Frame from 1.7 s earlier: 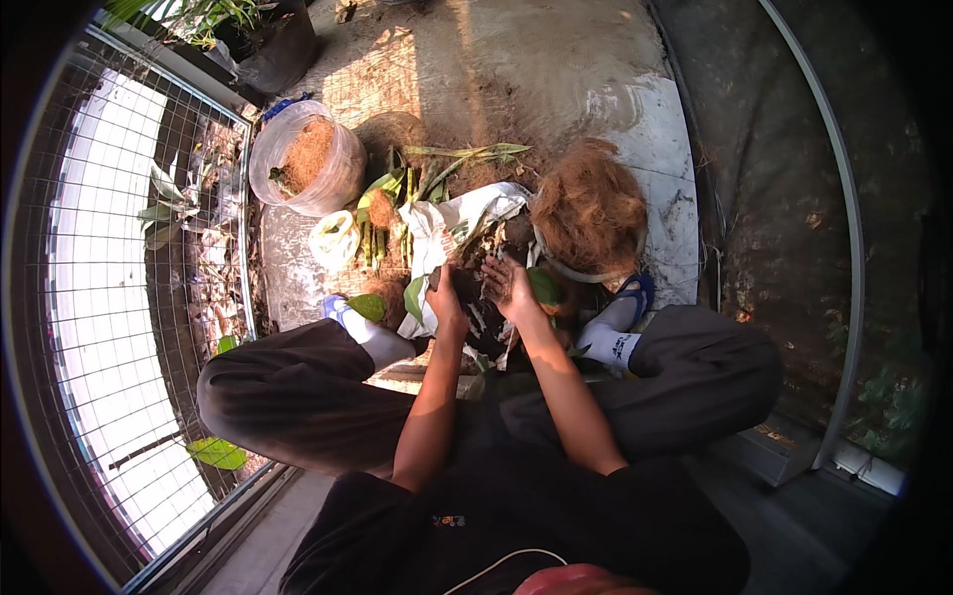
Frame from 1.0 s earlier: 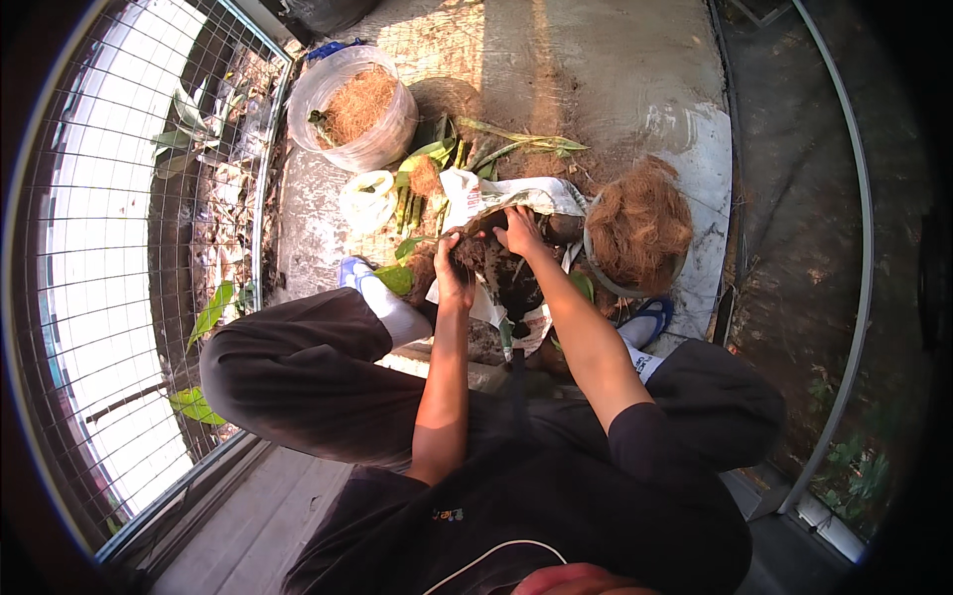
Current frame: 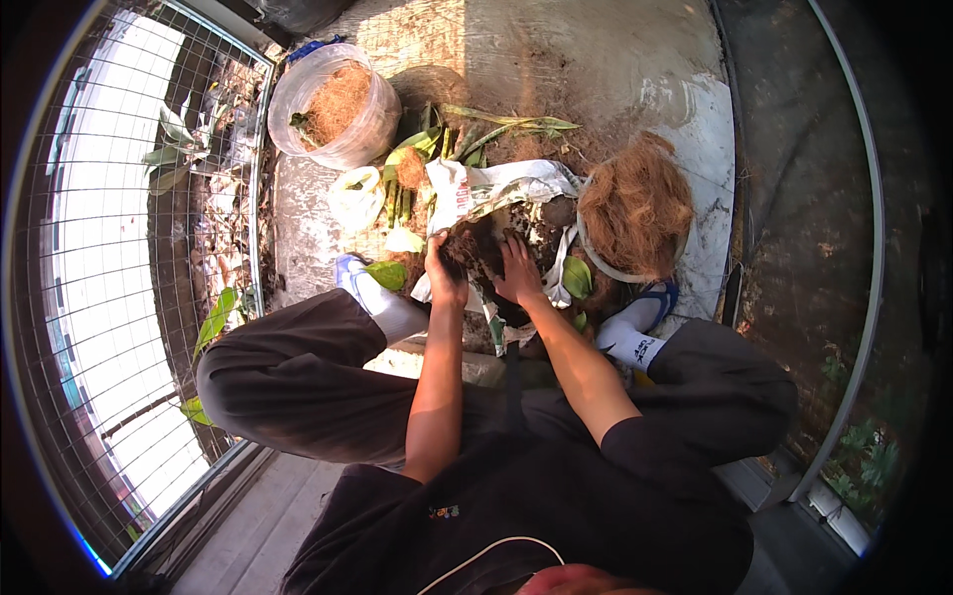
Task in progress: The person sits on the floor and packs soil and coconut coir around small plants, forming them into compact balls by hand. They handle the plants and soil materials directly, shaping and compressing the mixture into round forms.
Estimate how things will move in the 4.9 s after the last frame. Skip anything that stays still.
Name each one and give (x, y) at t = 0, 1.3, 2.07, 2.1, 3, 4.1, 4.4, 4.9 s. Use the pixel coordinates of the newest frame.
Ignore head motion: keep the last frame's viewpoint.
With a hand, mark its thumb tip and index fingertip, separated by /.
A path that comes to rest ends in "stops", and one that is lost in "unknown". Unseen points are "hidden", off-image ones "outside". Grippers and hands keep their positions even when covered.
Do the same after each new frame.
small green-leafed plant with dark soil ball: (457, 251) (445, 284) (445, 291) (446, 291) (462, 276) (497, 274) (499, 281) (502, 280)
left hand: (438, 232)/(450, 230) (419, 263)/(432, 259) (421, 268)/(434, 266) (420, 266)/(434, 264) (439, 256)/(451, 251) (473, 257)/(491, 243) (478, 259)/(493, 252) (522, 276)/(505, 262)
right hand: (497, 278)/(505, 240) (512, 325)/(514, 278) (503, 321)/(489, 278) (502, 320)/(486, 280) (514, 238)/(502, 248) (545, 256)/(524, 249) (535, 253)/(512, 249) (526, 261)/(510, 253)

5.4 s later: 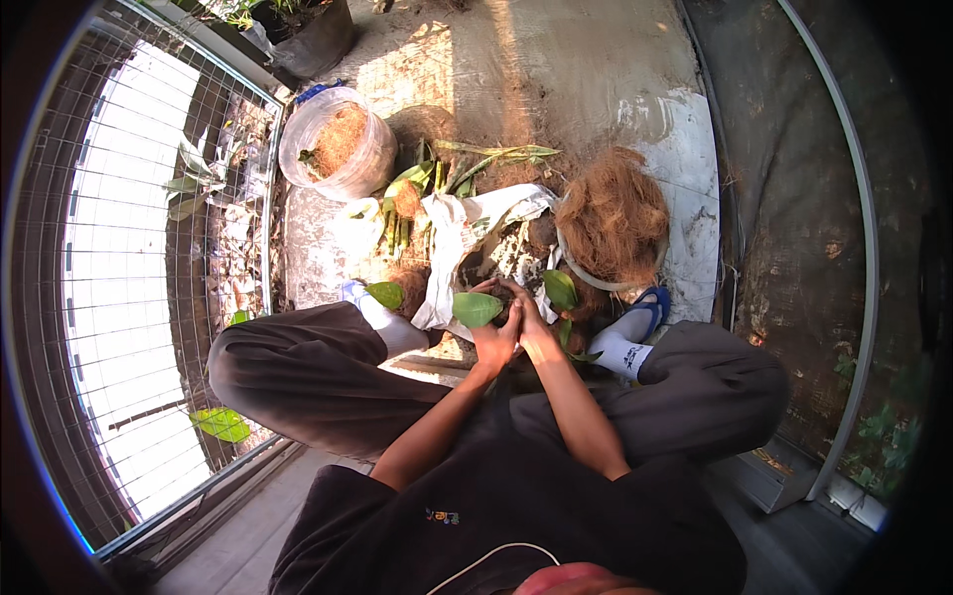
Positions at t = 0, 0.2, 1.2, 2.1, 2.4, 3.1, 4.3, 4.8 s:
small green-leafed plant with dark soil ball: (496, 305) (502, 303) (502, 303) (506, 297) (504, 299) (509, 303) (490, 304) (478, 298)
left hand: (519, 302)/(496, 286) (525, 303)/(508, 288) (526, 306)/(509, 292) (524, 304)/(510, 287) (519, 306)/(510, 296) (529, 305)/(516, 300) (509, 301)/(494, 290) (480, 286)/(464, 277)
right hand: (509, 284)/(493, 279) (520, 287)/(502, 278) (526, 270)/(497, 280) (534, 257)/(512, 267) (529, 269)/(503, 286) (533, 274)/(507, 283) (525, 268)/(489, 280) (539, 266)/(492, 266)

